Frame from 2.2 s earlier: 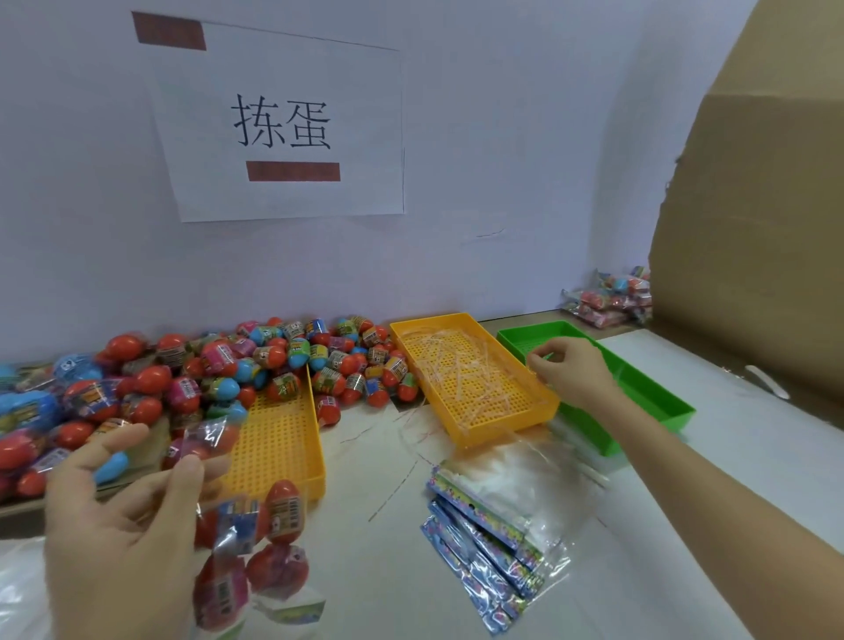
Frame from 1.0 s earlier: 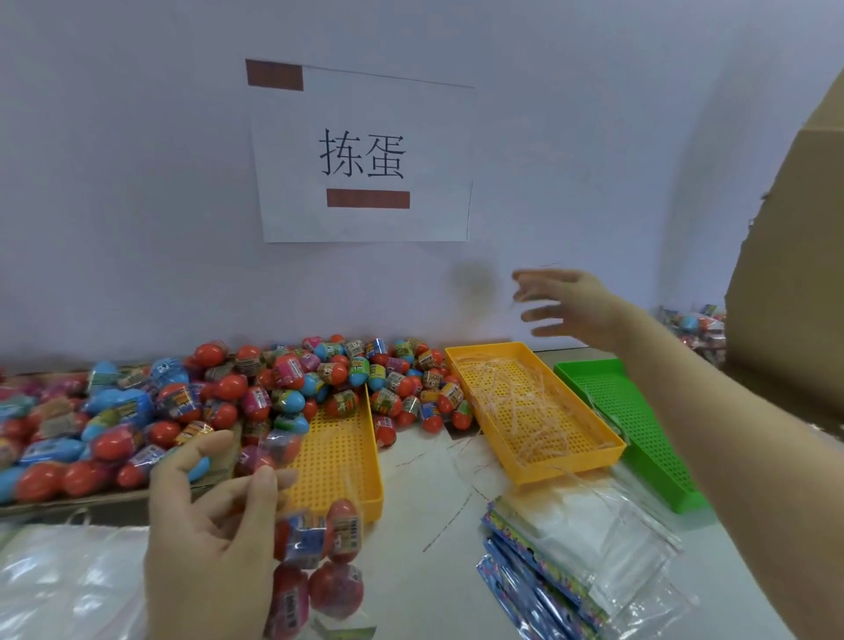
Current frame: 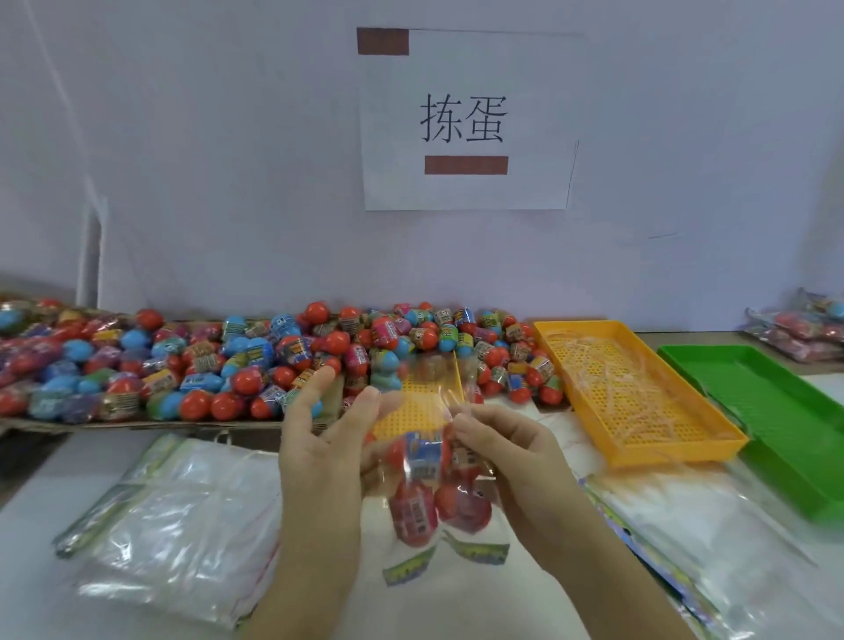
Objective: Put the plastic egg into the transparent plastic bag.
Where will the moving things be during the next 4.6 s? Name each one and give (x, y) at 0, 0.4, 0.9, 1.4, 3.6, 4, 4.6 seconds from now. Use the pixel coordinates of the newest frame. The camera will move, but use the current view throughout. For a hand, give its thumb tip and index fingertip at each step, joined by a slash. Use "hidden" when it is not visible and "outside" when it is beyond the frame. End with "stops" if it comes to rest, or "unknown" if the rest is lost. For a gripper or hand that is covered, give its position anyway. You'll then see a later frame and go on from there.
clear bag of four plastic eggs: (438, 478) (441, 470) (439, 470) (436, 474) (491, 520) (489, 517) (468, 485)
left hand: (377, 393)/(350, 360) (407, 424)/(410, 406) (394, 421)/(398, 412) (392, 431)/(400, 418) (411, 482)/(438, 487) (417, 503)/(438, 499) (446, 477)/(398, 445)
right hand: (453, 435)/(434, 429) (470, 421)/(446, 412) (478, 414)/(475, 425) (481, 430)/(480, 424) (550, 429)/(559, 434) unknown

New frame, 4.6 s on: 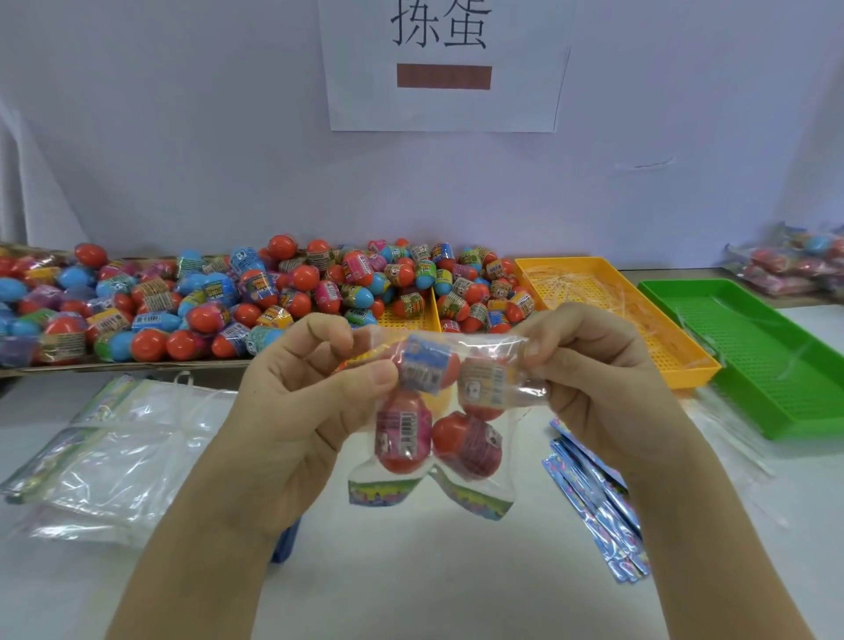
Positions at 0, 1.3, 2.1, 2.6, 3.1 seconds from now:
clear bag of four plastic eggs: (443, 406) (438, 379) (433, 370) (422, 372) (397, 324)
left hand: (420, 400)/(366, 367) (375, 358)/(392, 357) (378, 356)/(389, 355) (362, 353)/(367, 339) (384, 319)/(397, 319)
right hand: (527, 355)/(531, 353) (504, 384)/(498, 297) (490, 350)/(481, 357) (479, 356)/(449, 352) (451, 369)/(412, 340)

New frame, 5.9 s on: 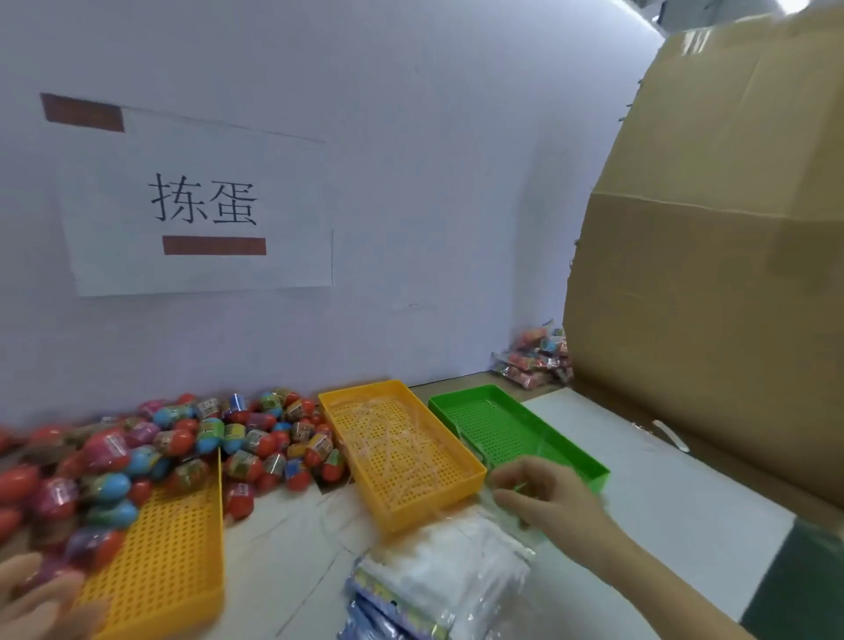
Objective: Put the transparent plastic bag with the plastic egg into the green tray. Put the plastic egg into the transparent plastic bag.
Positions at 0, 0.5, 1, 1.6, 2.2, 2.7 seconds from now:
clear plastic bag with colorful header: (442, 565) (442, 565) (416, 571) (286, 494) (203, 531) (143, 539)

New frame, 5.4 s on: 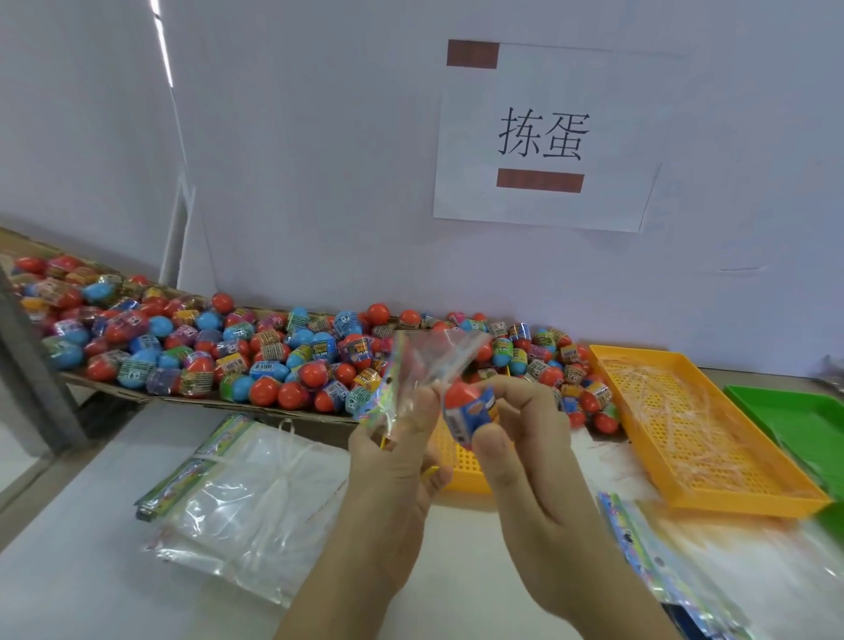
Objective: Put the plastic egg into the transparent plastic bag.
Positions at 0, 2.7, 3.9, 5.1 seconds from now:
clear plastic bag with colorful header: hidden (400, 384) (451, 418) (451, 406)
red plastic egg with blue label: hidden (437, 419) (459, 466) (453, 449)

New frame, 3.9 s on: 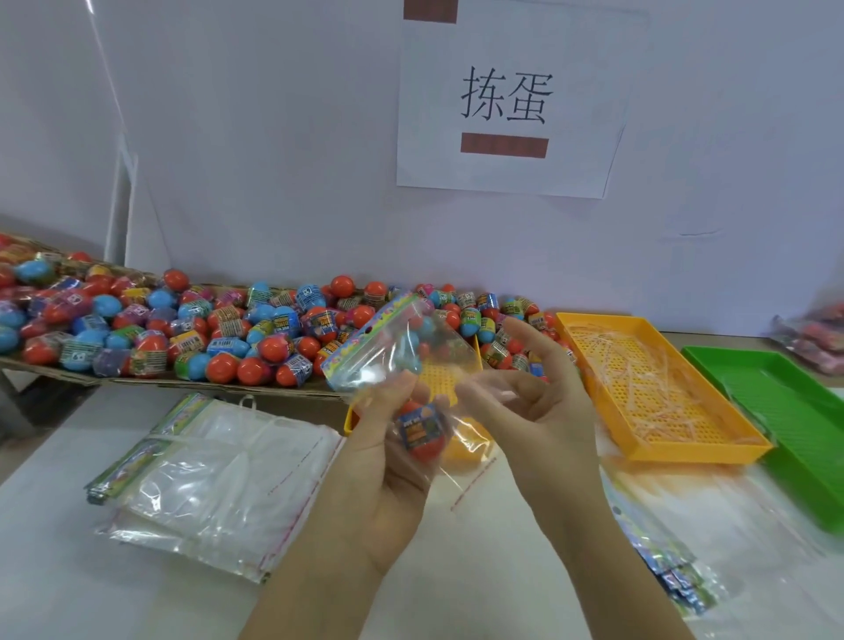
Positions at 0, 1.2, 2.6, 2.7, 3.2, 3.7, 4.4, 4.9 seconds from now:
clear plastic bag with colorful header: (411, 383) (410, 370) (308, 346) (309, 349) (336, 354) (333, 354) (338, 349) (371, 355)
red plastic egg with blue label: (422, 430) (413, 413) (282, 377) (281, 379) (301, 386) (318, 384) (331, 386) (380, 396)
red plastic egg with orange label: hidden hidden (386, 421) (386, 421) (460, 354) (416, 369) (441, 381) (422, 362)
left hand: (419, 374)/(426, 369) (387, 371)/(421, 355) (253, 338)/(280, 325) (251, 340)/(278, 328) (271, 344)/(306, 335) (287, 343)/(318, 333) (302, 346)/(328, 334) (365, 357)/(385, 344)
right hand: (447, 386)/(500, 315) (436, 416)/(436, 412) (436, 395)/(426, 387) (400, 400)/(400, 390) (447, 367)/(470, 333) (420, 386)/(418, 336) (429, 395)/(422, 341) (428, 383)/(435, 347)

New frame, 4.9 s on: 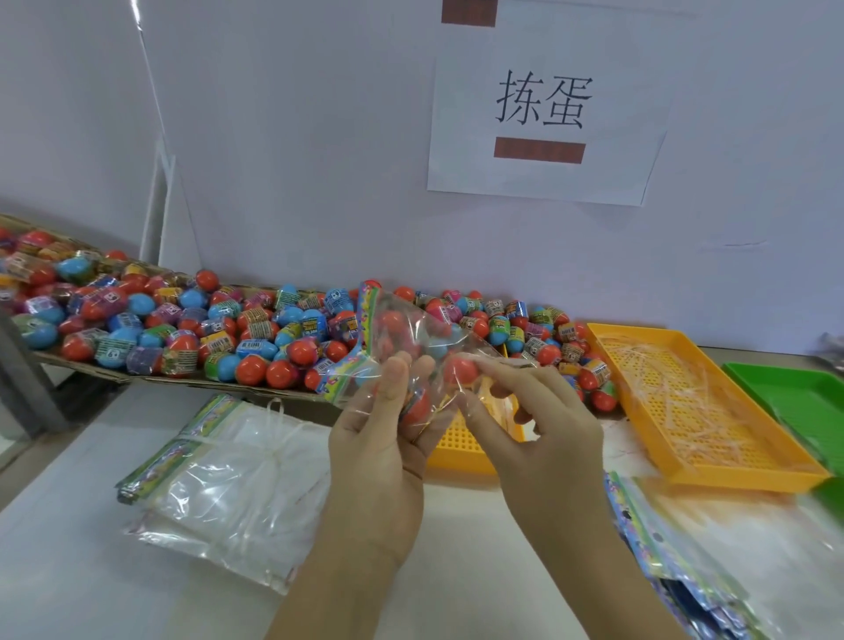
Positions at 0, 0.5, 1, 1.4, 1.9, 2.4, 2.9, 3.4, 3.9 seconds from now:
clear plastic bag with colorful header: (406, 363) (402, 359) (419, 368) (419, 369) (414, 372) (425, 392) (444, 402) (439, 403) (356, 369)
red plastic egg with blue label: (415, 406) (411, 403) (428, 413) (426, 415) (425, 416) (417, 430) (442, 442) (436, 435) (330, 396)
red plastic egg with orange label: (459, 372) (456, 379) (453, 381) (450, 388) (449, 378) (446, 396) (451, 399) (434, 381) (319, 353)
left hand: (402, 365)/(421, 352) (402, 367)/(415, 348) (422, 372)/(441, 361) (417, 373)/(438, 369) (427, 379)/(440, 368) (438, 389)/(445, 377) (469, 410)/(474, 389) (455, 396)/(466, 384) (322, 351)/(337, 343)
right hand: (464, 394)/(471, 357) (447, 402)/(455, 357) (453, 394)/(462, 351) (456, 396)/(471, 387) (457, 397)/(453, 354) (457, 415)/(499, 327) (477, 414)/(477, 388) (454, 404)/(479, 382) (433, 309)/(448, 284)

